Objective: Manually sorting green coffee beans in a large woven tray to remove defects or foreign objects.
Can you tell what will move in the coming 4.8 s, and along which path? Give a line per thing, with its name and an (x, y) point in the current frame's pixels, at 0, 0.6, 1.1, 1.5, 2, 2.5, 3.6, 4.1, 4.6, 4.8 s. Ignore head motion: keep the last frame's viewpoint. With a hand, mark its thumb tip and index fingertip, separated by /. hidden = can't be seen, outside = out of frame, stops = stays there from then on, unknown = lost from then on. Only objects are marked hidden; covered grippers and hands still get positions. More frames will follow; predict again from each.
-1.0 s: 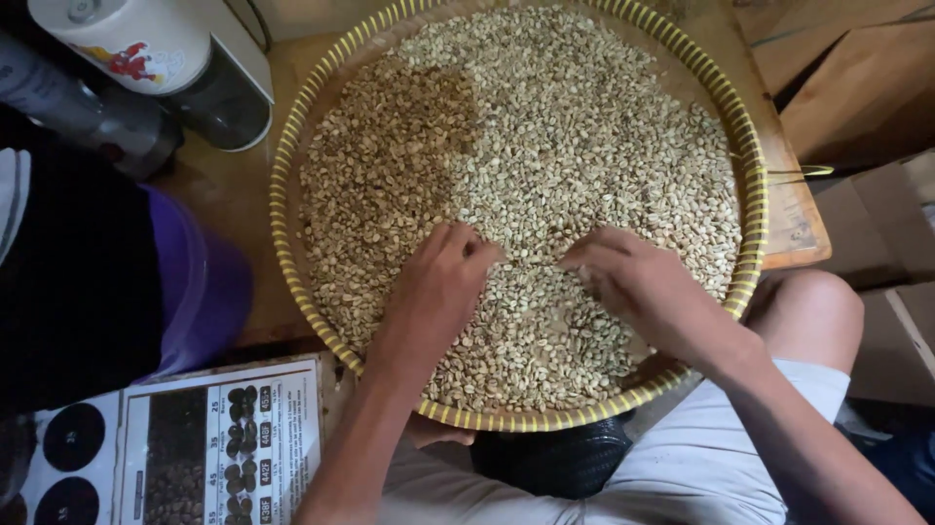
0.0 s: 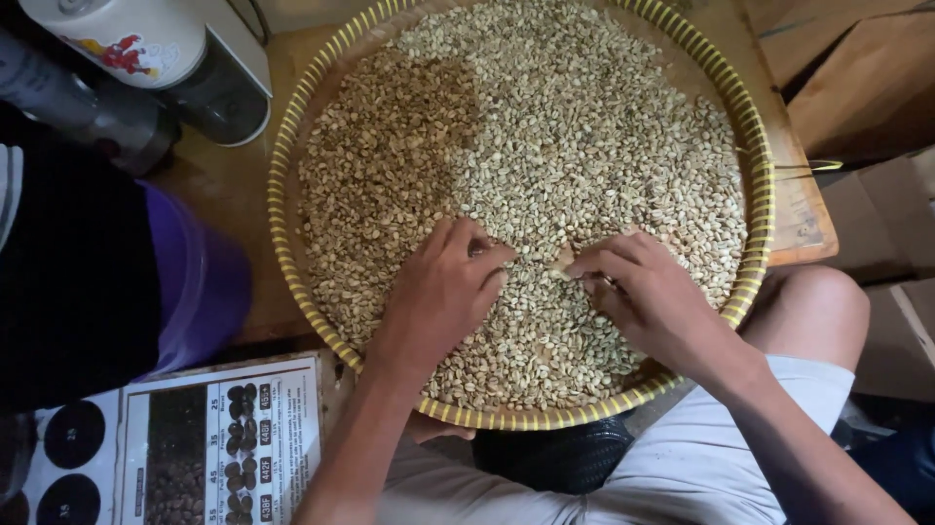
left hand: (490, 271)/(510, 252) (490, 282)/(519, 274) (508, 290)/(516, 280) (505, 293)/(505, 287) (504, 291)/(501, 288) (506, 289)/(501, 286) (508, 286)/(502, 278) (552, 318)/(538, 283) (492, 271)/(506, 251) (502, 281)/(518, 257)
right hand: (597, 297)/(570, 273) (609, 309)/(552, 297) (591, 308)/(561, 285) (545, 298)/(538, 288) (571, 276)/(552, 276) (582, 270)/(562, 264) (575, 325)/(547, 292) (626, 287)/(606, 263) (629, 310)/(611, 306) (621, 317)/(617, 313)

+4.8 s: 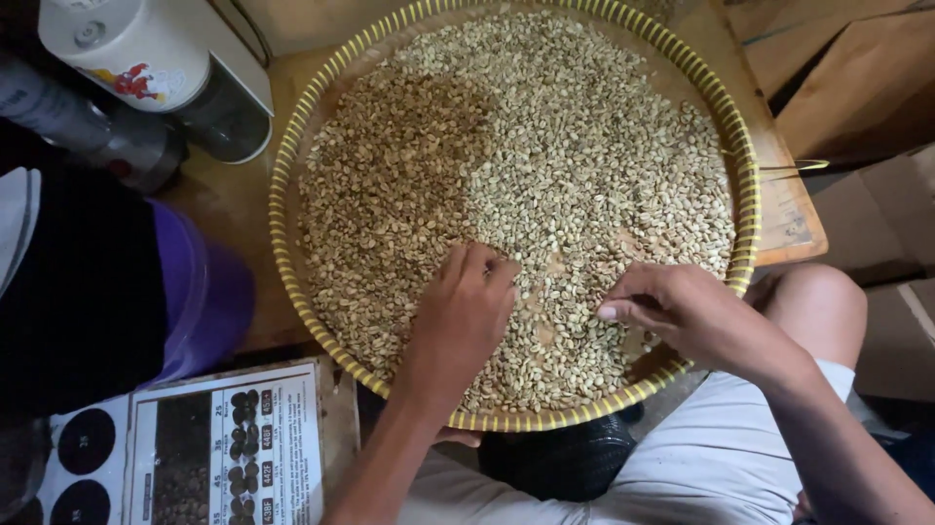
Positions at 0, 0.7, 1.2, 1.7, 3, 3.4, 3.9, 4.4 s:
left hand: (493, 287)/(509, 264) (533, 312)/(523, 275) (490, 280)/(509, 267) (511, 312)/(519, 304) (528, 310)/(522, 296) (540, 332)/(528, 308) (522, 305)/(513, 290) (526, 309)/(516, 291)
right hand: (610, 321)/(607, 317) (585, 300)/(579, 317) (579, 323)/(574, 340) (592, 313)/(579, 290) (579, 328)/(566, 324) (581, 316)/(583, 309) (599, 302)/(573, 273) (586, 326)/(579, 342)

